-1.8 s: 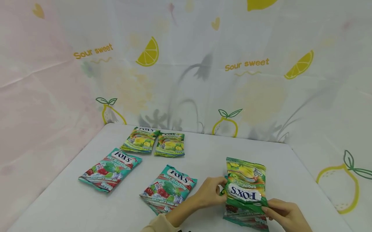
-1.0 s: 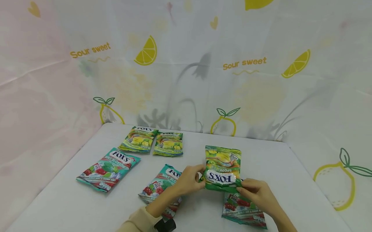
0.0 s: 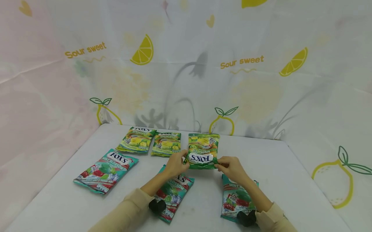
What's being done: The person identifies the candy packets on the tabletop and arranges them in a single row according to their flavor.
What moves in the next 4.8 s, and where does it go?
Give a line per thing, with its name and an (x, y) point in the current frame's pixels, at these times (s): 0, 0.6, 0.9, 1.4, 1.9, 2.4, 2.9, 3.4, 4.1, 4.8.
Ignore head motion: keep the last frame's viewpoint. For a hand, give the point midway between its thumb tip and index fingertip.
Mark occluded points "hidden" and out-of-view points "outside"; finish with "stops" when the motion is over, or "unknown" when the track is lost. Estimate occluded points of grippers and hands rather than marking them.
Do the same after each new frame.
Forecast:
green and yellow Fox's candy packet: (203, 151) (198, 145) (196, 145) stops
left hand: (186, 159) (182, 153) (180, 153) (180, 150) (177, 151) (178, 153) (188, 159) (199, 170) (210, 187) (216, 199)
right hand: (212, 166) (207, 156) (204, 155) (204, 155) (204, 159) (204, 160) (205, 160) (208, 161) (216, 172) (228, 188)

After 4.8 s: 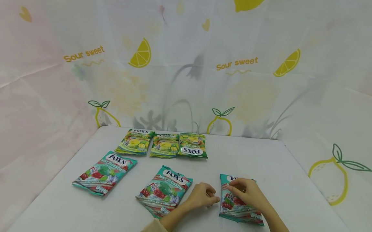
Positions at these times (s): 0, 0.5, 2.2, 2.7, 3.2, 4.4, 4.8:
teal Fox's mint candy packet: (239, 200) (239, 200) (240, 199) (239, 200) (239, 201) (237, 194) (236, 191)
left hand: (215, 198) (220, 206) (224, 213) (222, 211) (222, 211) (220, 204) (220, 201)
right hand: (225, 188) (242, 200) unknown

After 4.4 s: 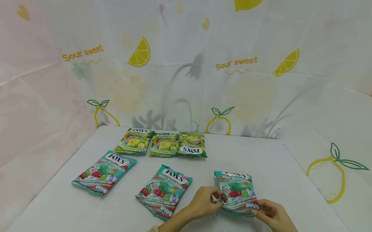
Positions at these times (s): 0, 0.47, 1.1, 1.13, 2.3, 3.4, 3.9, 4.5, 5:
teal Fox's mint candy packet: (236, 193) (235, 190) (233, 180) (233, 180) (227, 158) (221, 148) stops
left hand: (220, 203) (219, 200) (217, 191) (217, 190) (212, 167) (206, 155) stops
right hand: (249, 208) (248, 205) (245, 195) (244, 194) (237, 171) (230, 157) stops

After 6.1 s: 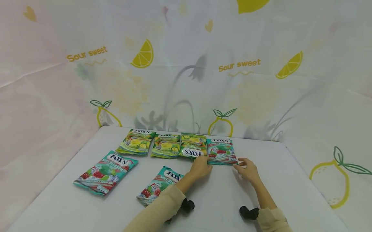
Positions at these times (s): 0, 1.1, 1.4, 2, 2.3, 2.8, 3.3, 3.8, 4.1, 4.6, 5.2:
teal Fox's mint candy packet: (160, 186) (160, 186) (160, 186) (160, 186) (160, 186) (160, 186) (167, 199) (172, 198) (178, 199) (190, 199) (204, 197)
left hand: (208, 164) (203, 178) (193, 180) (172, 182) (164, 186) (147, 189) (146, 199) (154, 209) (160, 209) (169, 209) (185, 209)
right hand: (234, 163) (217, 181) (210, 190) (194, 202) (186, 207) (180, 210) (174, 213) (182, 207) (186, 208) (197, 208) (211, 207)

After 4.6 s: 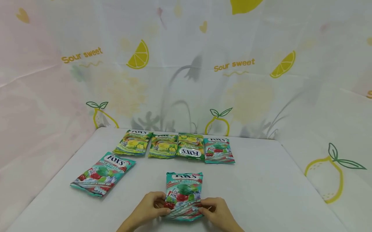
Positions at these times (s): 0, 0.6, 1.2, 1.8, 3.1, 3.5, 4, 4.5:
teal Fox's mint candy packet: (184, 195) (197, 193) (212, 190) (231, 182) (247, 162) (246, 156) (243, 150) (240, 149)
left hand: (167, 208) (183, 208) (199, 205) (219, 197) (236, 175) (235, 168) (231, 158) (233, 157)
right hand: (194, 207) (208, 205) (226, 201) (244, 194) (260, 172) (259, 164) (256, 157) (252, 154)

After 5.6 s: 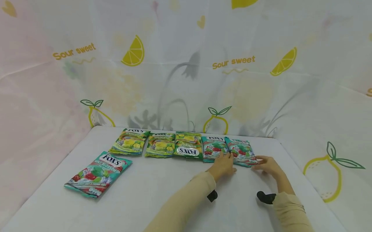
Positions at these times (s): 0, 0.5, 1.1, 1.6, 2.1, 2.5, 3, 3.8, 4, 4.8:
left hand: (232, 162) (234, 168) (228, 173) (218, 182) (208, 186) (199, 190) (187, 194) (154, 195) (148, 195) (110, 186)
right hand: (253, 163) (257, 167) (249, 167) (232, 172) (218, 181) (206, 188) (190, 195) (162, 200) (154, 201) (131, 200)

